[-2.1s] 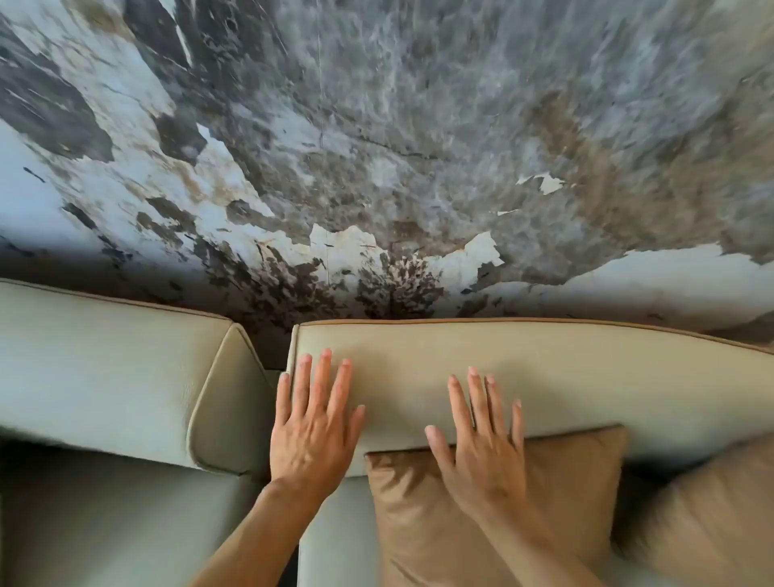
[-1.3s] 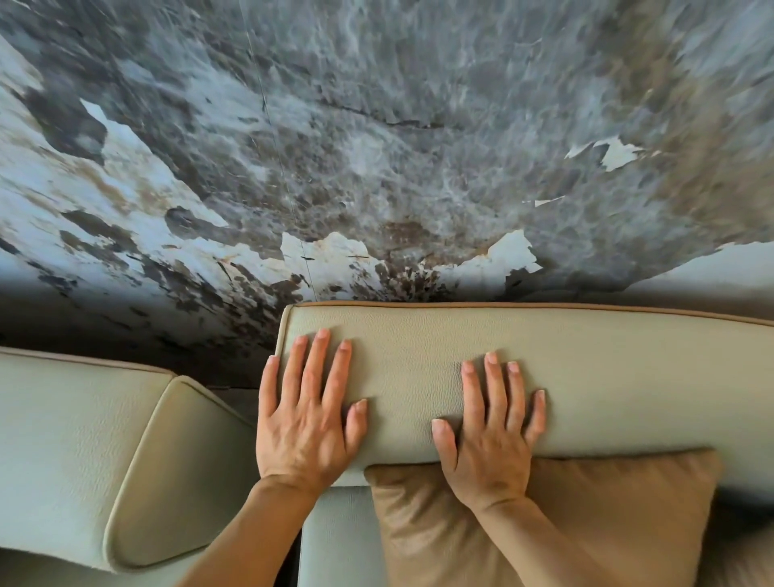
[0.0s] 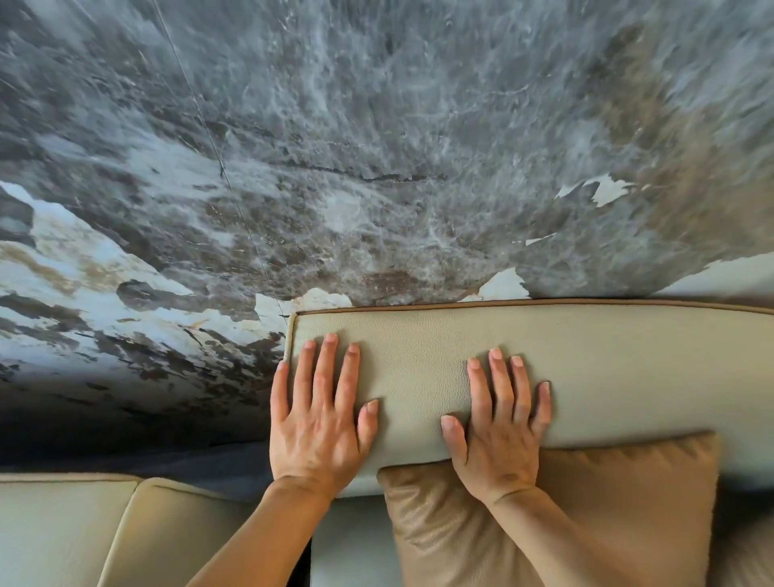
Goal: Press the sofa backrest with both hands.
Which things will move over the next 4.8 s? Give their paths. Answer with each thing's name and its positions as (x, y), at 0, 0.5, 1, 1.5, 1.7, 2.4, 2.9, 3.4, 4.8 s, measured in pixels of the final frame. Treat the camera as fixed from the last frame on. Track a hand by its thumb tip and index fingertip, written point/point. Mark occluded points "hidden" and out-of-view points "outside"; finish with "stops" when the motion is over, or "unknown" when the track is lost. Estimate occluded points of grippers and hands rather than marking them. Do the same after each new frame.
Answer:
beige sofa section with rounded seat: (574, 387) (427, 465) stops
beige sofa section with curved armrest: (97, 533) (97, 533) (97, 533) (97, 533) (97, 533) (97, 533) (97, 533) (97, 533) outside
left hand: (367, 394)/(343, 346) (333, 430)/(314, 362) unknown
right hand: (448, 408)/(478, 354) (458, 435)/(495, 372) unknown

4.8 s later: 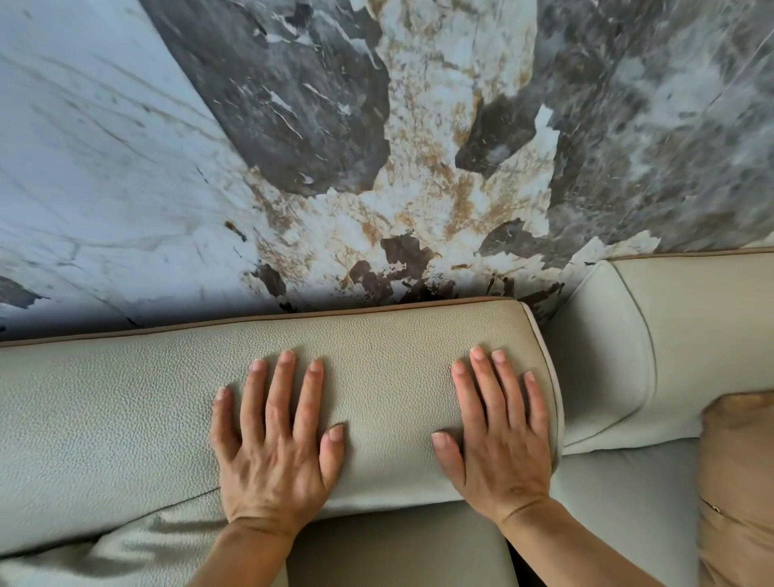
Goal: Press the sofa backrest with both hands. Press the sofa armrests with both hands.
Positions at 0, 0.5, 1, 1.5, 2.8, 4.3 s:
beige sofa section with curved armrest: (200, 448) (203, 429) (199, 424) outside stops
left hand: (329, 413)/(302, 356) (327, 379)/(302, 326) (327, 377)/(302, 324) (323, 426)/(290, 355) unknown
right hand: (442, 413)/(465, 351) (431, 375)/(454, 317) (429, 375)/(452, 318) (442, 406)/(457, 339) unknown

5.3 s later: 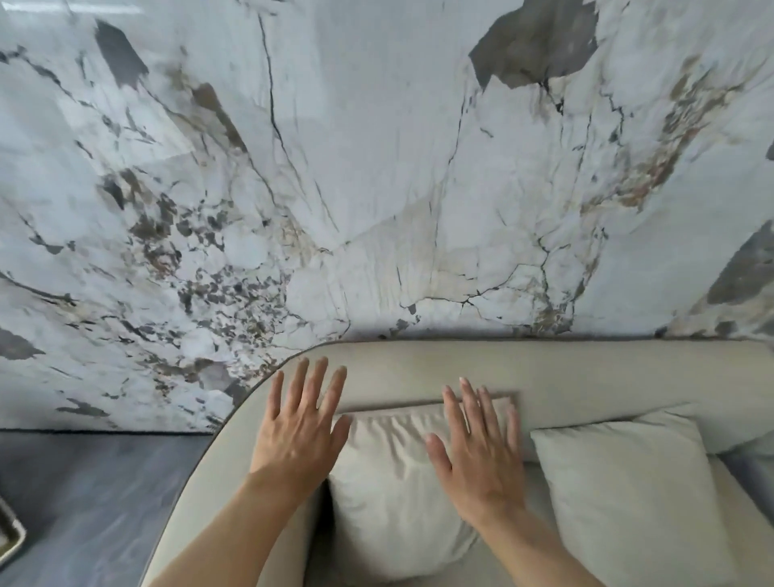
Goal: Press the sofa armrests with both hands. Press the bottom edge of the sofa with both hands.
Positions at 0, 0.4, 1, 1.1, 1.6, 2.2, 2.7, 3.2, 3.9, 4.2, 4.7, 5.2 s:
beige sofa section with curved armrest: (526, 478) (526, 478) (430, 383) (431, 381) (438, 375) (452, 373) (476, 553) stops
left hand: (348, 416)/(336, 381) (347, 403)/(332, 373) (341, 403)/(328, 374) (340, 400)/(328, 370) (338, 384)/(328, 356) (339, 379)/(329, 355) (304, 381)/(300, 359) (164, 422)/(162, 345) (237, 387)/(247, 321) (256, 385)/(287, 331) (257, 429)/(309, 374) (211, 342)/(271, 324)
right hand: (431, 433)/(447, 399) (386, 405)/(398, 373) (378, 403)/(396, 371) (378, 401)/(396, 369) (375, 386)/(393, 355) (374, 382)/(391, 354) (372, 405)/(392, 377) (367, 455)/(403, 394) (373, 514)/(440, 456) (352, 543)/(439, 503) outside (129, 535)/(189, 584)

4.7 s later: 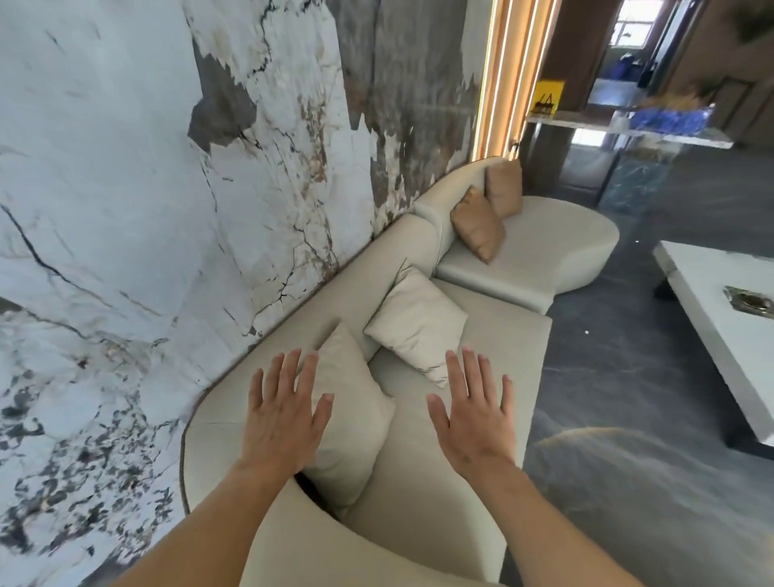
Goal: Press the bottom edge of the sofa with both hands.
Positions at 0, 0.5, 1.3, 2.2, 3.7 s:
beige sofa section with curved armrest: (411, 405) (411, 405) (411, 405) (398, 448) (420, 399)
left hand: (324, 395)/(307, 363) (234, 412)/(240, 381) (224, 584)/(243, 532) (258, 552)/(272, 512) (299, 492)/(307, 459)
right hand: (435, 393)/(457, 350) (347, 454)/(389, 414) outside outside/(326, 568) (330, 527)/(359, 501)

